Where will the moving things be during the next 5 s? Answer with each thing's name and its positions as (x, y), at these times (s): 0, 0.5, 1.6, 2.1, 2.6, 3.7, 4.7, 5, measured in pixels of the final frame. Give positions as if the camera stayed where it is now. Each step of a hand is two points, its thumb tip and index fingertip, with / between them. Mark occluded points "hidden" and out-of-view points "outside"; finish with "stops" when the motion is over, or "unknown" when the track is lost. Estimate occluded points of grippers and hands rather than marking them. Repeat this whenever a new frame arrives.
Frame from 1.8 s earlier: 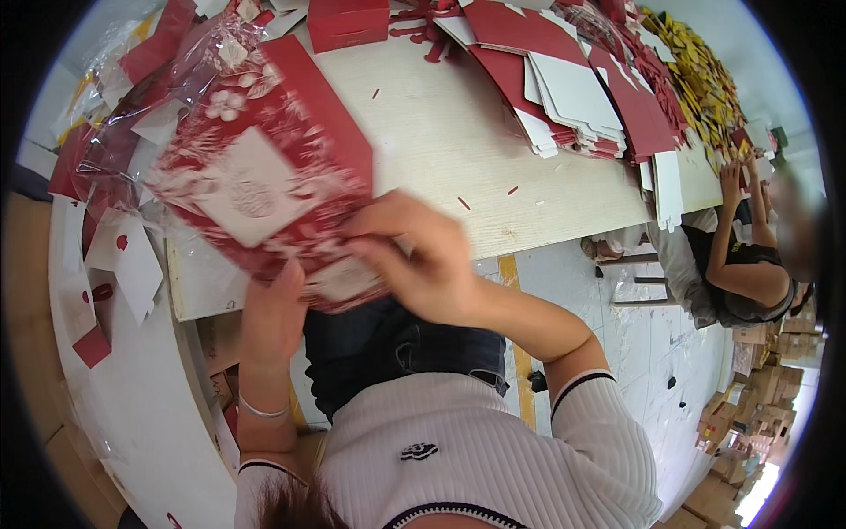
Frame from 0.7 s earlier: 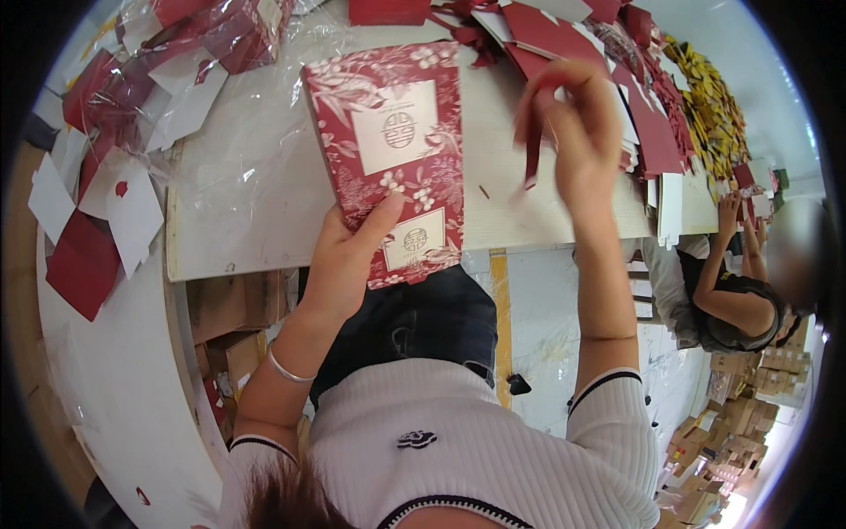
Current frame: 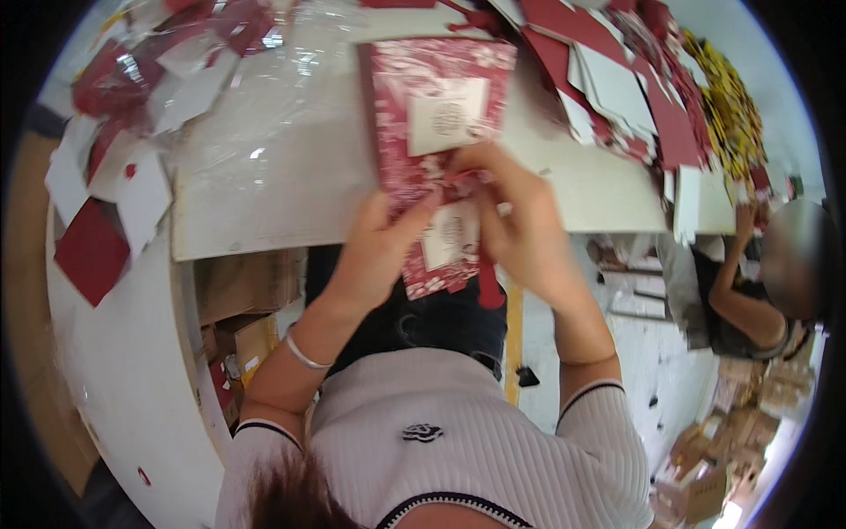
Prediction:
red floral gift box: (436, 152) (446, 137) (474, 151) (474, 151) (474, 151) (474, 151) (453, 153) (464, 159)
red handle strip: (486, 271) (576, 183) (473, 119) (483, 145) (487, 126) (510, 83) (483, 140) (507, 148)
left hand: (435, 193)/(449, 184) (386, 118)/(346, 167) (458, 150)/(461, 47) (471, 205)/(488, 84) (465, 164)/(464, 128) (457, 124)/(455, 110) (460, 189)/(455, 149) (471, 199)/(471, 153)
right hand: (481, 197)/(466, 163) (574, 110)/(559, 104) (484, 181)/(478, 166) (472, 182)/(462, 170) (507, 132)/(495, 126) (490, 140)/(483, 108) (495, 142)/(491, 127) (503, 145)/(500, 134)

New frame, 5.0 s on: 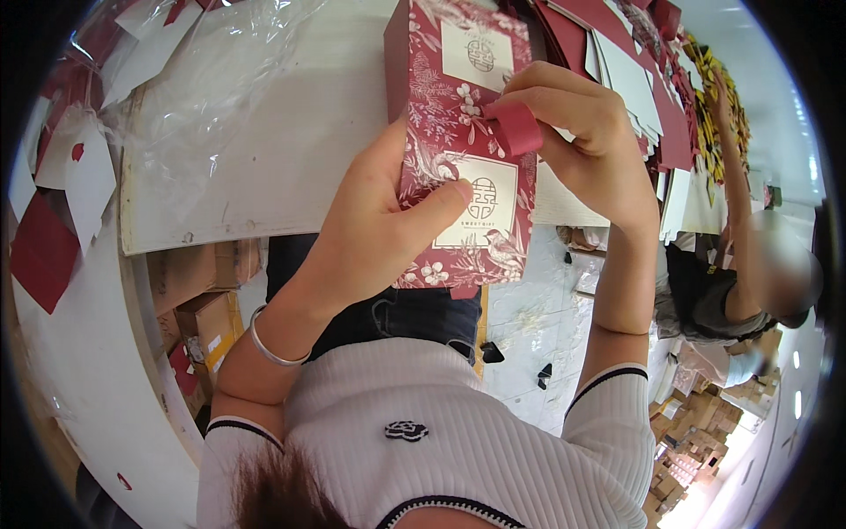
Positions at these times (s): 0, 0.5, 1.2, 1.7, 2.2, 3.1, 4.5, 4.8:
red floral gift box: (463, 139) (457, 147) (444, 148) (451, 137) (429, 108) hidden hidden hidden
red handle strip: (513, 128) (466, 92) (472, 88) (487, 83) (404, 105) hidden hidden hidden
red floral gift box: (611, 53) (611, 53) (611, 53) (611, 53) (611, 53) (597, 25) outside outside
left hand: (465, 187)/(467, 130) (394, 130)/(448, 127) (445, 144)/(462, 141) (373, 137)/(362, 104) (335, 69)/(353, 37) (304, 140)/(328, 120) (396, 61)/(378, 33) (392, 29)/outside
right hand: (508, 124)/(508, 111) (476, 122)/(483, 113) (470, 123)/(474, 101) (485, 106)/(468, 69) (501, 264)/(527, 51) (574, 43)/(601, 7) (523, 52)/outside (543, 42)/outside

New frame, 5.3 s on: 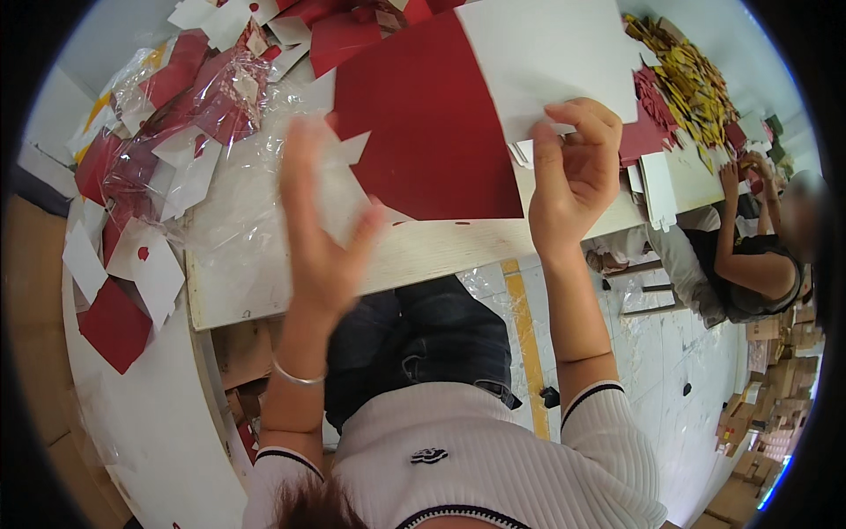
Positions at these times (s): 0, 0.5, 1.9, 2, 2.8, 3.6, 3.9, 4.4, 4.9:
red floral gift box: (456, 119) (396, 144) (457, 189) (455, 203) (424, 178) (396, 199) (390, 187) (371, 191) (416, 234)
left hand: (407, 214)/(347, 124) (383, 159)/(351, 147) (396, 266)/(429, 143) (405, 265)/(443, 151) (339, 180)/(353, 105) (371, 203)/(359, 187) (365, 196)/(356, 154) (355, 225)/(309, 160) (425, 286)/(362, 220)
right hand: (535, 128)/(540, 108) (421, 140)/(447, 105) (355, 99)/(366, 96) (336, 114)/(346, 109) (440, 178)/(474, 89) (451, 178)/(435, 165) (421, 190)/(417, 147) (406, 264)/(389, 250) (464, 251)/(460, 245)

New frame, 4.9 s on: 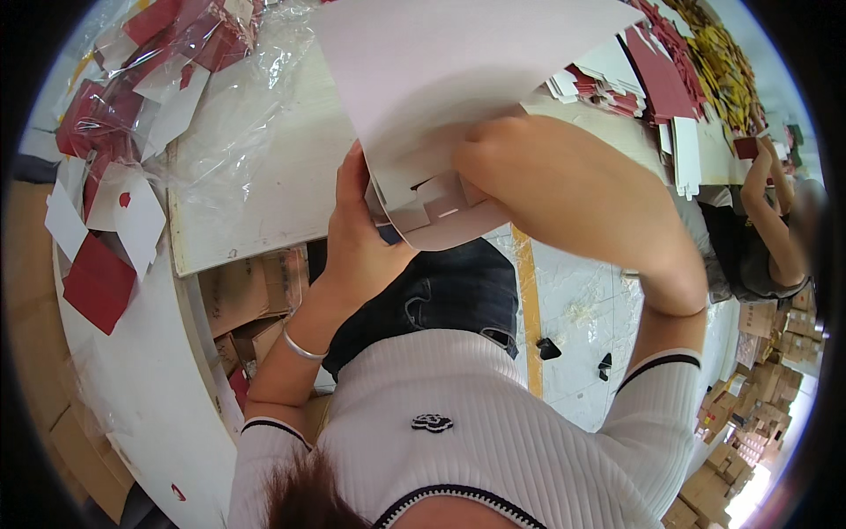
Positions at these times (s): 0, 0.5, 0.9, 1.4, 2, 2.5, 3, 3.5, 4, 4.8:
red floral gift box: (436, 159) (454, 119) (449, 104) (406, 140) (360, 94) (371, 113) (380, 126) stops
red handle strip: hidden hidden hidden hidden hidden outside (504, 7) (435, 112) (429, 139) (438, 169)
left hand: (439, 222)/(370, 143) (447, 223)/(370, 121) (434, 198)/(349, 97) (360, 137)/(385, 115) (383, 161)/(377, 137) (357, 156)/(365, 130) (309, 142)/(321, 133) (397, 94)/(430, 74) (396, 86)/(424, 47) (416, 182)/(413, 160)
right hand: (491, 183)/(486, 176) (447, 173)/(449, 163) (532, 102)/(518, 71) (453, 168)/(430, 154) (421, 185)/(384, 141) (428, 12)/(427, 5) outside (486, 108)/(445, 82) (448, 141)/(433, 123) (464, 172)/(456, 153)

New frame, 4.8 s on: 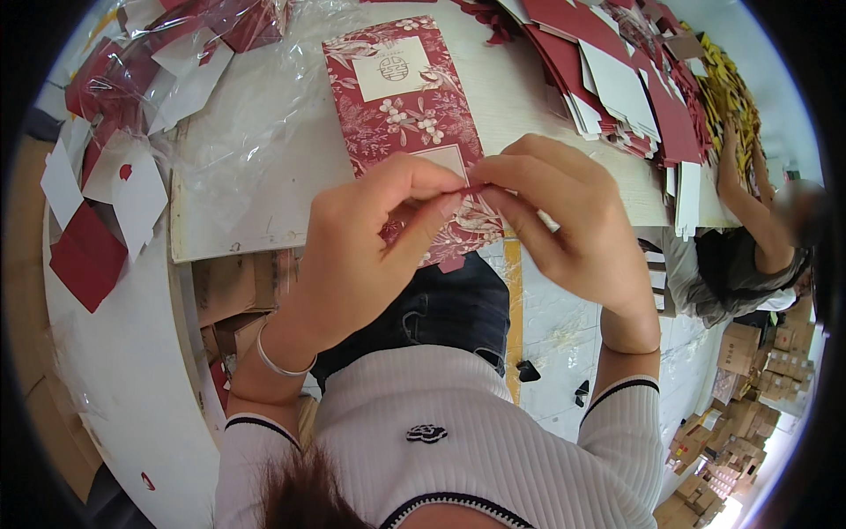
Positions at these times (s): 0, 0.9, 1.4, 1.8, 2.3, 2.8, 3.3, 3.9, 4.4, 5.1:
red floral gift box: (407, 132) (408, 140) (422, 148) (419, 162) (419, 165) (427, 165) (443, 145) (393, 141) hidden hidden
red handle strip: (469, 192) (437, 112) (441, 123) (423, 135) (433, 139) (432, 124) (461, 97) (444, 90) hidden hidden
red floral gift box: (595, 53) (595, 53) (595, 53) (595, 53) (595, 53) (595, 53) (595, 53) (595, 53) (595, 53) (578, 48)
left hand: (445, 202)/(446, 179) (412, 171)/(412, 143) (404, 178)/(420, 142) (394, 157)/(418, 145) (422, 167)/(422, 157) (413, 159)/(422, 159) (389, 166)/(376, 146) (273, 80)/(281, 55) (251, 56)/(268, 18) (406, 137)/(418, 127)
right hand: (494, 198)/(490, 179) (448, 118)/(437, 104) (464, 136)/(462, 126) (443, 135)/(434, 127) (445, 144)/(439, 134) (439, 137)/(429, 127) (463, 92)/(443, 83) (523, 296)/(487, 50) (700, 7)/outside (535, 48)/(546, 38)

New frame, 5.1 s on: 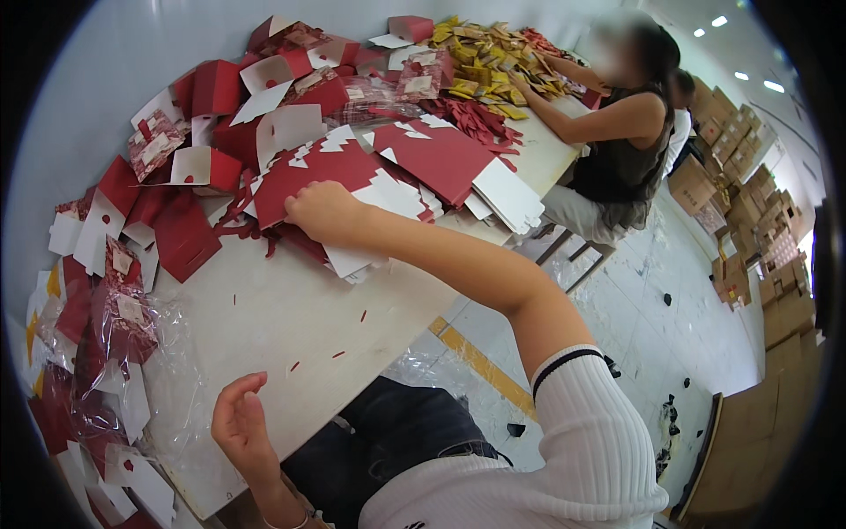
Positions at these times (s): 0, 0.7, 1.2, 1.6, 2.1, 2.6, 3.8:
red floral gift box: (330, 185) (217, 300) (235, 310) (237, 348) (228, 332) (301, 374) (261, 331)
left hand: (250, 392)/(254, 379) (175, 388)/(145, 367) (210, 380)/(191, 361) (216, 388)/(207, 384) (250, 401)/(247, 377) (370, 432)/(332, 384) (191, 436)/(168, 347)
right hand: (301, 222)/(303, 204) (320, 143)/(320, 110) (239, 361)/(222, 322) (246, 310)/(214, 220) (277, 399)/(248, 352) (322, 314)/(317, 314) (246, 245)/(233, 243)

